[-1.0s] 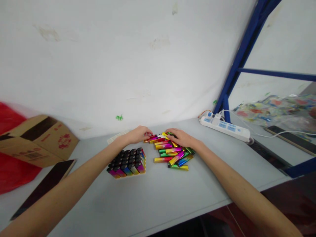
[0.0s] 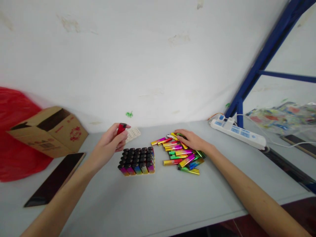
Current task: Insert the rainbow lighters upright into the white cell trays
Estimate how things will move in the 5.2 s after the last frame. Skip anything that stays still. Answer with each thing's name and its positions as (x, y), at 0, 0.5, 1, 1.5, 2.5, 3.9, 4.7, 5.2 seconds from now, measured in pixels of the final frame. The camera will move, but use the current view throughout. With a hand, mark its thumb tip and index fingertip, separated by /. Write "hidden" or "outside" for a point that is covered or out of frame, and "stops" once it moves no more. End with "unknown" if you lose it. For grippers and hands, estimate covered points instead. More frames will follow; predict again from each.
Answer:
full tray of rainbow lighters: (137, 162) (138, 161) (132, 161) (127, 152) (126, 164) (143, 138) (148, 133) (148, 133)
white cell tray: (132, 134) (132, 134) (132, 134) (132, 134) (132, 134) hidden (125, 138) (141, 162)
red and gold lighter: (120, 130) (126, 153) (122, 155) (117, 146) (114, 159) (138, 131) (115, 143) (134, 159)
blue and gold lighter: hidden hidden hidden (141, 143) (151, 134) hidden hidden hidden
left hand: (128, 132)/(128, 131) (139, 173)/(133, 153) (133, 171)/(129, 155) (128, 159)/(121, 150) (126, 175)/(120, 160) (145, 145)/(139, 136) (123, 145)/(121, 138) (139, 174)/(141, 161)
right hand: (177, 137)/(173, 134) (177, 137)/(173, 131) (174, 141)/(168, 135) (170, 145)/(165, 139) (154, 136)/(152, 135) (164, 144)/(161, 143) (173, 137)/(169, 135) (176, 133)/(172, 135)

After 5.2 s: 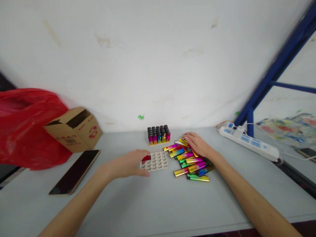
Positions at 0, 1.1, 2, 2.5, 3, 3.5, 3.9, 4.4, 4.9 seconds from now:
red and gold lighter: (146, 159) (150, 154) (155, 146) (164, 148) (163, 151) (162, 148) stops
red and gold lighter: (182, 172) (182, 172) (182, 172) (182, 172) (182, 172) (182, 172) (181, 167) (163, 160) (155, 159)
left hand: (151, 173)/(152, 161) (157, 152)/(151, 161) (156, 145)/(157, 147) (165, 148)/(166, 146) (164, 152)/(165, 149) (176, 167)/(179, 165) (172, 173)/(182, 171) (170, 165)/(170, 163) (165, 154)/(157, 165)

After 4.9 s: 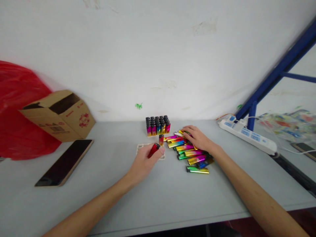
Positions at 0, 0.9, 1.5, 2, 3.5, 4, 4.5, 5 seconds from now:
red and gold lighter: (154, 151) (147, 139) (157, 144) (161, 142) stops
blue and gold lighter: hidden hidden hidden hidden hidden (164, 142) (151, 146) (151, 142)
left hand: (164, 146)/(155, 157) (155, 138)/(150, 144) (159, 142)/(159, 138) (161, 144)/(162, 140) (175, 146)/(184, 146) (173, 145)/(169, 149) (160, 147)/(152, 155) (160, 142)/(154, 149)

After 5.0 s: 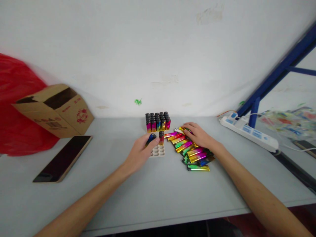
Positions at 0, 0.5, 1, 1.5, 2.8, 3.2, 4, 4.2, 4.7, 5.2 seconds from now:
blue and gold lighter: (151, 139) (159, 141) (163, 143) (163, 142) stops
green and gold lighter: (199, 168) (199, 168) (199, 168) (199, 168) (199, 168) (199, 167) (179, 156) (174, 161) (168, 149) (150, 152)
left hand: (160, 138)/(154, 146) (160, 138)/(160, 137) (164, 145)/(166, 142) (163, 144)/(166, 139) (191, 174)/(192, 163) (188, 170)/(191, 164) (175, 146)/(175, 150) (176, 144)/(174, 151) (176, 151)/(173, 159) (158, 148)/(148, 159)

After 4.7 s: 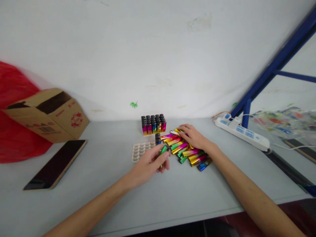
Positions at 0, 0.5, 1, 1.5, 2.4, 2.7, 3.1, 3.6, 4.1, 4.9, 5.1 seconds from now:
green and gold lighter: (163, 151) (145, 155) (145, 152) (150, 150) (158, 149) (159, 149) (160, 148) stops
magenta and gold lighter: hidden hidden hidden hidden hidden hidden hidden hidden hidden (159, 152) (156, 158)
left hand: (171, 153)/(168, 161) (153, 151)/(143, 162) (155, 148)/(147, 159) unknown

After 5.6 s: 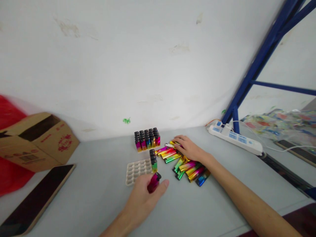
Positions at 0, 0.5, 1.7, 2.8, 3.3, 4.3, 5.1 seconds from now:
magenta and gold lighter: (154, 183) (153, 180) (151, 168) hidden (155, 170) stops
magenta and gold lighter: hidden hidden hidden hidden hidden (132, 155) (126, 164)
left hand: (167, 178)/(154, 191) (163, 175)/(155, 189) (155, 171)/(158, 165) (166, 172)/(170, 165) (182, 171)/(188, 166) (131, 150)/(129, 156) (137, 160)/(128, 173)

